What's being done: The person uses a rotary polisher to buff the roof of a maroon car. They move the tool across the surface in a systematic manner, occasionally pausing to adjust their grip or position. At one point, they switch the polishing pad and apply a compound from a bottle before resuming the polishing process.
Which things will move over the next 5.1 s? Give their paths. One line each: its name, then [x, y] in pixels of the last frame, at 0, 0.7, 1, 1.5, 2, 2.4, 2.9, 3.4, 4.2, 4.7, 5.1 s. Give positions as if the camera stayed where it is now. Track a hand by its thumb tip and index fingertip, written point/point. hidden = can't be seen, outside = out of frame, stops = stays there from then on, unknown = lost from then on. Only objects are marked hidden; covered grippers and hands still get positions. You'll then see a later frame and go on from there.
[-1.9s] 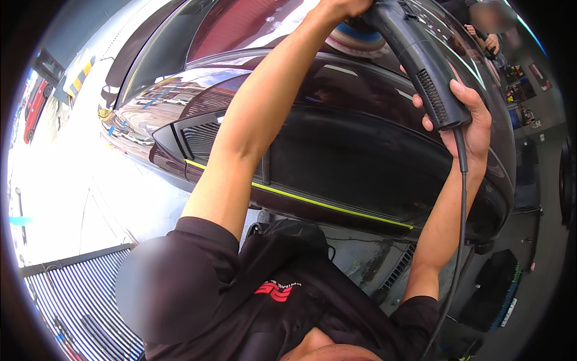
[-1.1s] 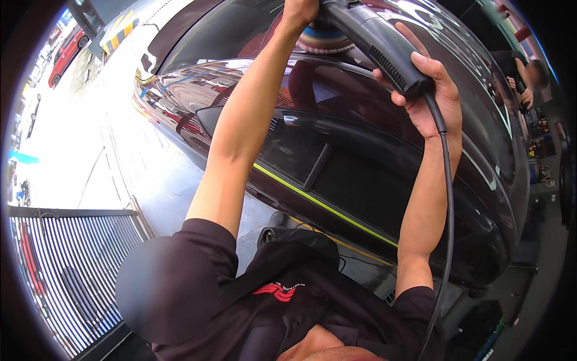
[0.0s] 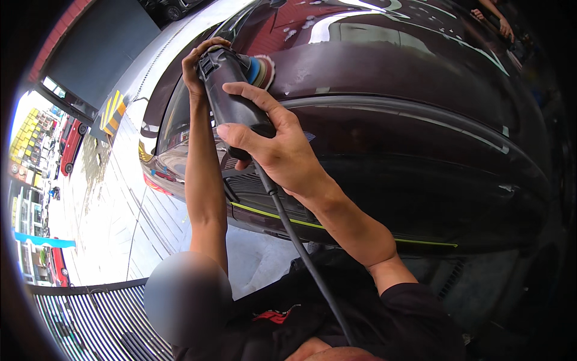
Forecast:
black corded rotary polisher: [234, 95] [347, 85] [429, 101] [494, 133] [523, 142] [518, 100] [450, 42] [335, 14] [236, 34] outside outside
left hand: [191, 52]/[221, 41] [299, 7]/[335, 12] [401, 34]/[409, 12] [496, 57]/[485, 58] [519, 79]/[524, 81] [503, 47]/[506, 48] outside outside [204, 22]/[220, 14] outside outside
right hand: [225, 133]/[227, 92] [349, 171]/[361, 108] [437, 173]/[446, 119] [508, 191]/[514, 148] [542, 198]/[543, 163] [549, 151]/[541, 121] [498, 75]/[479, 47] [368, 14]/[345, 1] [235, 23]/[234, 19] outside [399, 4]/outside

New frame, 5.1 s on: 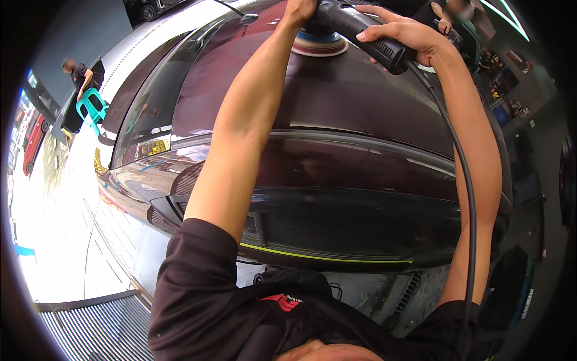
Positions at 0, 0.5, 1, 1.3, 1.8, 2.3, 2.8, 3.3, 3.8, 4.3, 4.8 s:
black corded rotary polisher: [352, 27] [417, 40] [450, 52] [442, 40] [422, 34] [421, 29] [396, 9] outside outside outside outside
left hand: outside outside/[395, 8] [447, 10]/[439, 12] [524, 124]/[527, 102] unknown
right hand: [359, 39]/[354, 16] [427, 60]/[428, 25] [461, 77]/[464, 49] [451, 67]/[447, 53] [422, 48]/[427, 48] [423, 43]/[433, 44] [397, 21]/[408, 20] [329, 2]/outside outside outside [333, 0]/[340, 1]

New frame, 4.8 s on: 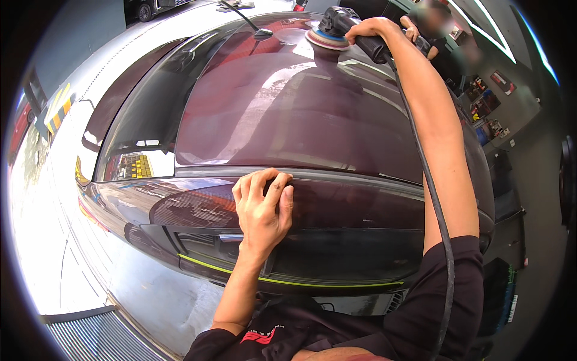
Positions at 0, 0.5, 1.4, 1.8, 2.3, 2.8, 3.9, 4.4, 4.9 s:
black corded rotary polisher: [347, 29] [375, 42] [434, 83] [441, 92] [422, 77] [393, 57] [338, 43] [417, 77] [451, 105]
left hand: [288, 186]/[288, 177] [274, 188]/[273, 179] [249, 190]/[251, 183] [259, 186]/[261, 180] [293, 155]/[286, 152] [288, 182]/[284, 172] [286, 189]/[285, 180] [279, 188]/[277, 179] [276, 188]/[275, 181]
right hand: [350, 42]/[356, 42] [374, 49]/[381, 53] [435, 94]/[439, 94] [443, 104]/[444, 105] [436, 111]/[425, 106] [397, 75]/[404, 74] [343, 57]/[353, 56] [419, 96]/[425, 88] [449, 120]/[453, 120]

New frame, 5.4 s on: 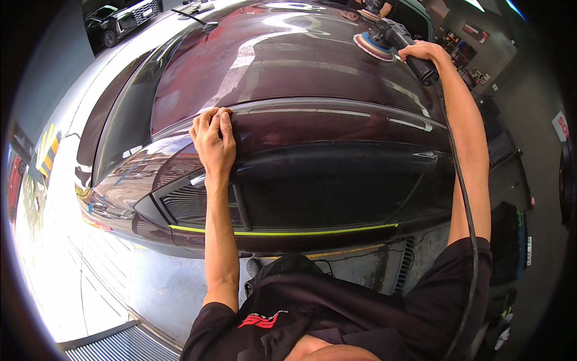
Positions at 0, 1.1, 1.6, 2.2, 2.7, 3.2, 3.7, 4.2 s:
black corded rotary polisher: [402, 43] [325, 28] [373, 45] [433, 82] [442, 101] [412, 84] [342, 60] [238, 55]
left hand: [227, 114]/[228, 110] [243, 76]/[234, 67] [363, 16]/[351, 13] [434, 58]/[418, 50] [445, 76]/[431, 66] [407, 54]/[391, 46] [322, 26]/[306, 24] [200, 39]/[197, 39]
right hand: [401, 56]/[405, 58] [338, 49]/[343, 21] [384, 69]/[380, 36] [441, 103]/[438, 73] [450, 125]/[447, 88] [423, 109]/[422, 67] [363, 86]/[351, 40] [258, 76]/[238, 34]

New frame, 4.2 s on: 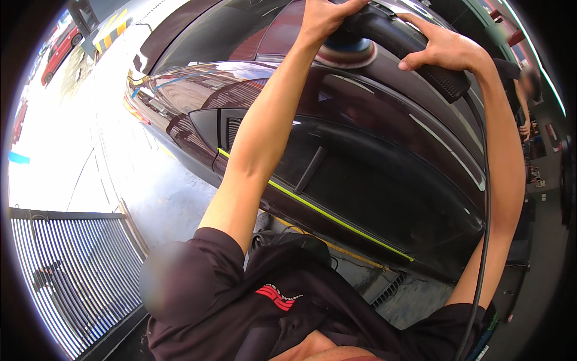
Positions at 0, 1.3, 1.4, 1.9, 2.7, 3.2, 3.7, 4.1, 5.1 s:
black corded rotary polisher: [393, 36] [396, 35] [415, 46] [494, 124] [511, 158] [469, 73] [389, 5] outside outside
left hand: outside outside outside [499, 92]/[492, 81] [520, 140]/[512, 124] [469, 46]/[455, 34] outside outside outside
right hand: [406, 68]/[400, 18] [407, 45]/[408, 11] [430, 60]/[425, 26] [498, 147]/[504, 121] [514, 176]/[515, 161] [479, 91]/[478, 71] [399, 15]/outside outside outside

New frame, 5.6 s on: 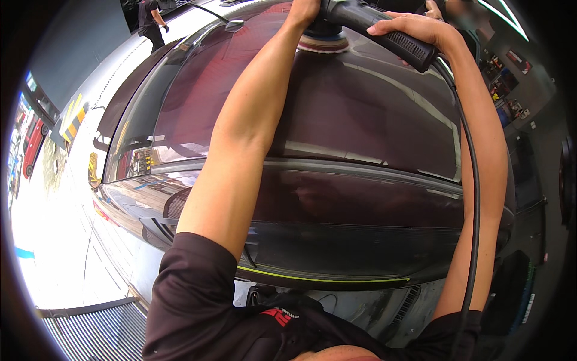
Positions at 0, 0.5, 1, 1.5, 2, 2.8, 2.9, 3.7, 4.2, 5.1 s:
black corded rotary polisher: [365, 25] [437, 70] [470, 100] [438, 57] [374, 14] outside outside outside outside [439, 48]
left hand: outside [414, 25]/[421, 32] [439, 61]/[428, 44] [206, 185]/[194, 165] [206, 173]/[198, 162] [217, 175]/[209, 166] [218, 177]/[210, 168] [217, 181]/[210, 173] [208, 179]/[203, 171] [189, 180]/[190, 175]
right hand: [372, 30]/[385, 14] [451, 88]/[453, 70] [475, 115]/[481, 102] [441, 68]/[452, 64] [372, 24]/[387, 26] [291, 2]/[311, 5] [288, 2]/[310, 6] outside/[311, 0] [333, 4]/[349, 11] [437, 51]/[440, 57]

